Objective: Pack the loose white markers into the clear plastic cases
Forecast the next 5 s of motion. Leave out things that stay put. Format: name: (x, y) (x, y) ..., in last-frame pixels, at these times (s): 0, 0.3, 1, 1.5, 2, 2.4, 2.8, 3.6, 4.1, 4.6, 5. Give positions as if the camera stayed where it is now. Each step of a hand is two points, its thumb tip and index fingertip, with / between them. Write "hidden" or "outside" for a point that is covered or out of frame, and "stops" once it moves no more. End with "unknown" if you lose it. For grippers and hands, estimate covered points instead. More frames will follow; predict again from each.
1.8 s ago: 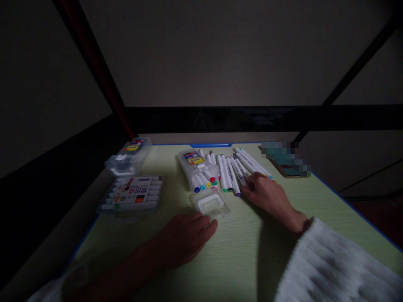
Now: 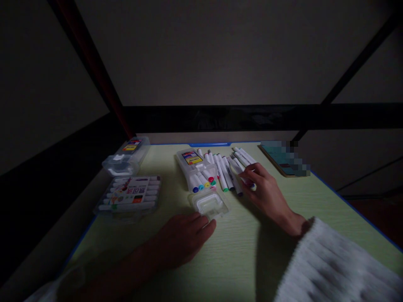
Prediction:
white marker with pink cap: (241, 174) (238, 174) (235, 175) (234, 178) (235, 182) (235, 183) (235, 183) stops
right hand: (244, 182)/(237, 179) (245, 186)/(235, 182) (237, 186)/(227, 178) (236, 188)/(226, 182) (235, 189)/(229, 187) stops

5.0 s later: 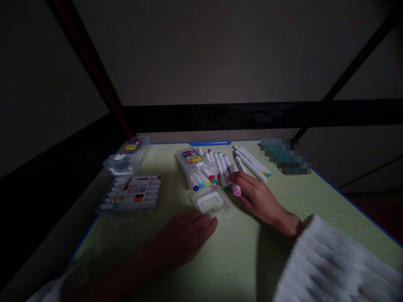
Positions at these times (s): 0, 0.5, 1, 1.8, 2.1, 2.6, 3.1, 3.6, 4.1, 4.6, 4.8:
white marker with pink cap: (232, 181) (234, 180) (236, 180) (246, 184) (254, 189) (251, 193) (249, 198) (247, 203) (239, 202) (230, 199) (225, 197)
right hand: (235, 189)/(226, 185) (237, 189)/(226, 181) (236, 189)/(229, 178) (245, 190)/(241, 184) (252, 193)/(245, 192) unknown

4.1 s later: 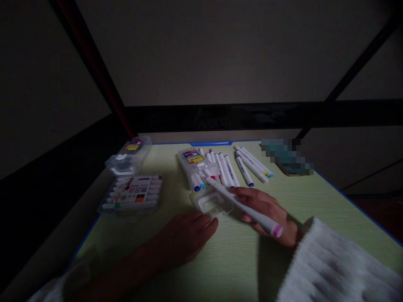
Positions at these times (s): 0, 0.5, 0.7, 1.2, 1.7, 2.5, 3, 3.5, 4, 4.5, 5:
white marker with pink cap: (241, 204) (231, 200) (226, 198) (225, 197) (224, 197) (223, 197) (223, 197) (223, 197) (223, 196) (222, 195) (219, 194)
right hand: (241, 219)/(231, 204) (232, 214)/(225, 200) (228, 212)/(222, 198) (231, 211)/(221, 199) (230, 210)/(221, 200) (229, 211)/(221, 200) (229, 210)/(219, 200) (230, 210)/(219, 199) (234, 213)/(224, 204) (233, 213)/(224, 205) (232, 214)/(223, 208)

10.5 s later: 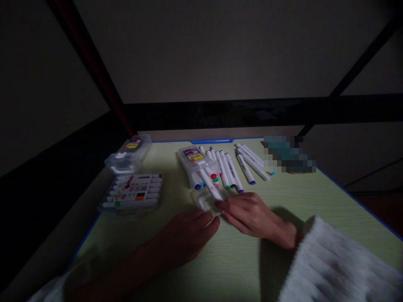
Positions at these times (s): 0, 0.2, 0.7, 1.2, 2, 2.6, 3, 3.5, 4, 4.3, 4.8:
white marker with pink cap: (212, 189) (212, 189) (212, 189) (211, 188) (211, 188) (211, 186) (212, 184) (213, 182) (209, 178) stops
right hand: (224, 210)/(217, 207) (224, 211)/(216, 208) (223, 211)/(215, 208) (223, 211)/(213, 207) (223, 211)/(213, 206) (224, 207)/(213, 200) (225, 203)/(214, 193) (227, 200)/(219, 194) (223, 198)/(215, 188) (224, 196)/(216, 187) (223, 191)/(216, 183)

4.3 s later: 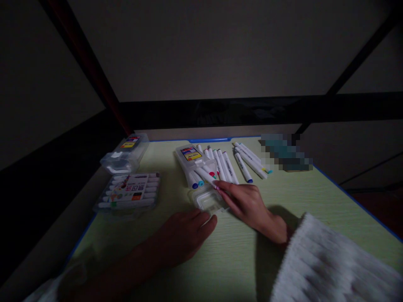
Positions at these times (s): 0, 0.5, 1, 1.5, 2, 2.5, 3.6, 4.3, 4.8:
white marker with pink cap: (207, 177) (206, 175) (205, 174) (202, 173) (198, 173) (198, 172) (201, 168) (202, 169) (199, 172)
right hand: (221, 195)/(213, 186) (219, 190)/(213, 182) (217, 187)/(211, 179) (217, 187)/(210, 178) (213, 196)/(206, 185) (211, 197)/(201, 187) (211, 195)/(203, 178) (212, 195)/(203, 178) (215, 194)/(206, 181)

